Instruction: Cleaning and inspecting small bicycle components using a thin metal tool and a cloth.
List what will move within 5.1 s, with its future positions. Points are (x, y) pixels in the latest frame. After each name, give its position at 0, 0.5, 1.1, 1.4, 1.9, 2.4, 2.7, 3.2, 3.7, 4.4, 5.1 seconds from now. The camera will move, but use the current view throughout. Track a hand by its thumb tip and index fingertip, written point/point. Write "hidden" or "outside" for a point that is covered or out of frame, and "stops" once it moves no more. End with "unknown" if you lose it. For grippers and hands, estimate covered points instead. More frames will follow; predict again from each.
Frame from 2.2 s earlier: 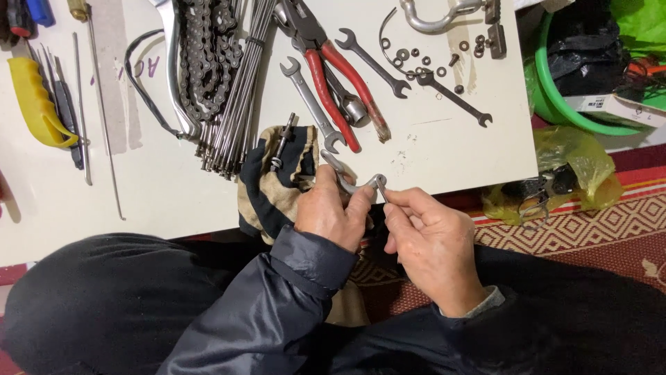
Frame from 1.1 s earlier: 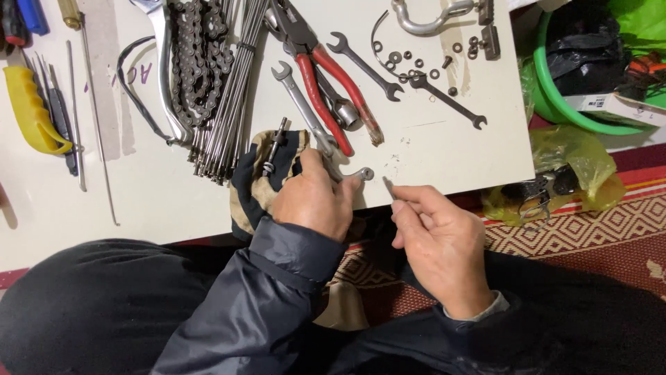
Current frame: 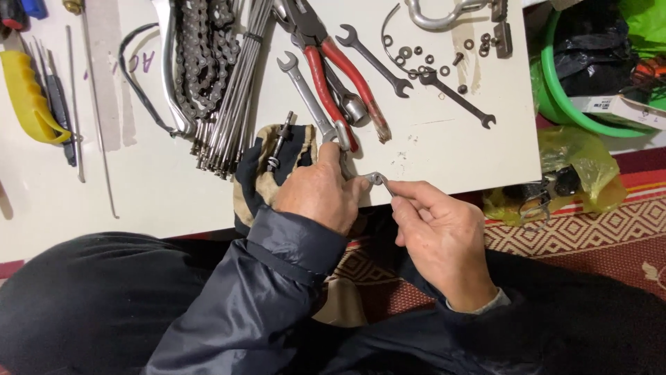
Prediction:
orange-handled screwdriver: (393, 195) (387, 197) (386, 198) (383, 206) (377, 207) (375, 209) (372, 211) (366, 211) (364, 211) (367, 211) (371, 212)
right hand: (394, 204)/(386, 185) (393, 205)/(384, 188) (393, 200)/(384, 185) (393, 211)/(386, 191) (387, 209)/(380, 190) (384, 213)/(377, 194) (381, 215)/(373, 197) (375, 212)/(369, 196) (375, 212)/(367, 199) stops

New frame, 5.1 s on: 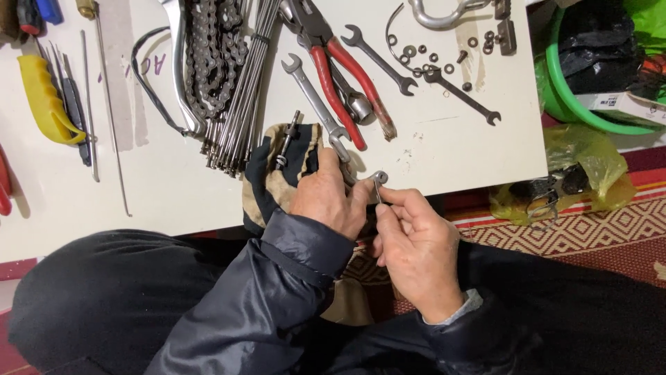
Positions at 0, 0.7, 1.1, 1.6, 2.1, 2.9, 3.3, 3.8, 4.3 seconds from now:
silver brake caliper arm: (352, 177) (351, 176) (353, 174) (354, 159) (363, 179) (359, 178) (359, 176) (318, 175) (266, 175)
orange-handled screwdriver: (379, 201) (385, 198) (455, 171) (467, 173) (475, 159) (479, 162) (454, 183) stops
beige and black cloth: (276, 174) (276, 174) (276, 174) (276, 174) (276, 174) (276, 174) (276, 174) (276, 174) (307, 190)
left hand: (367, 182)/(341, 171) (366, 180)/(340, 169) (363, 170)/(352, 161) (361, 174)/(352, 165) (378, 177)/(373, 163) (366, 172)/(365, 162) (366, 170)/(368, 160) (323, 175)/(327, 158) (272, 173)/(272, 168)
right hand: (380, 209)/(374, 198) (386, 209)/(380, 193) (454, 176)/(453, 161) (467, 162)/(456, 161) (469, 147)/(459, 147) (465, 152)/(474, 143) (446, 166)/(457, 152) (335, 205)/(335, 205) (342, 183)/(327, 164)

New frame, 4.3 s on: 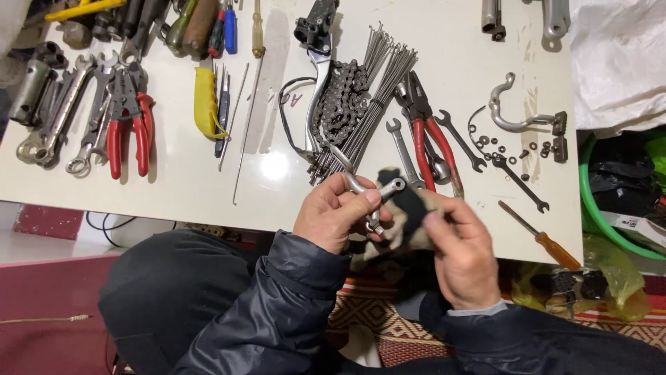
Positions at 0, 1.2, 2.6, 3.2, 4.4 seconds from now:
silver brake caliper arm: (368, 196) (387, 197) (405, 213) (404, 219) (407, 208)
beige and black cloth: (408, 214) (413, 231) (436, 216) (440, 225) (425, 230)
left hand: (376, 196)/(373, 192) (398, 211)/(403, 194) (415, 222)/(421, 199) (412, 222)/(415, 224) (422, 219)/(419, 215)
right hand: (428, 218)/(418, 200) (413, 202)/(421, 209) (450, 192)/(451, 182) (462, 199)/(448, 191) (432, 209)/(419, 192)

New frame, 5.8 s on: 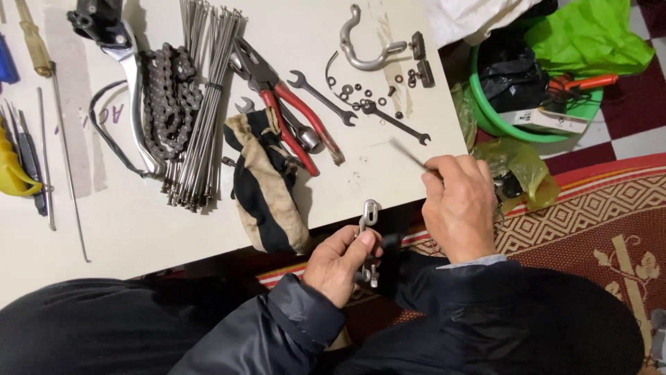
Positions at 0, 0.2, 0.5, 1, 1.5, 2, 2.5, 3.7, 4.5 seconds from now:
orange-handled screwdriver: (428, 170) (434, 178) (410, 241) (396, 252) (391, 255) (385, 246) stops
right hand: (427, 175)/(428, 167) (439, 187)/(432, 176) (422, 254)/(412, 235) (406, 267)/(396, 254) (398, 273)/(392, 253) (391, 267)/(388, 250) (392, 269)/(389, 249) (394, 266)/(391, 251) (392, 263)/(389, 246)

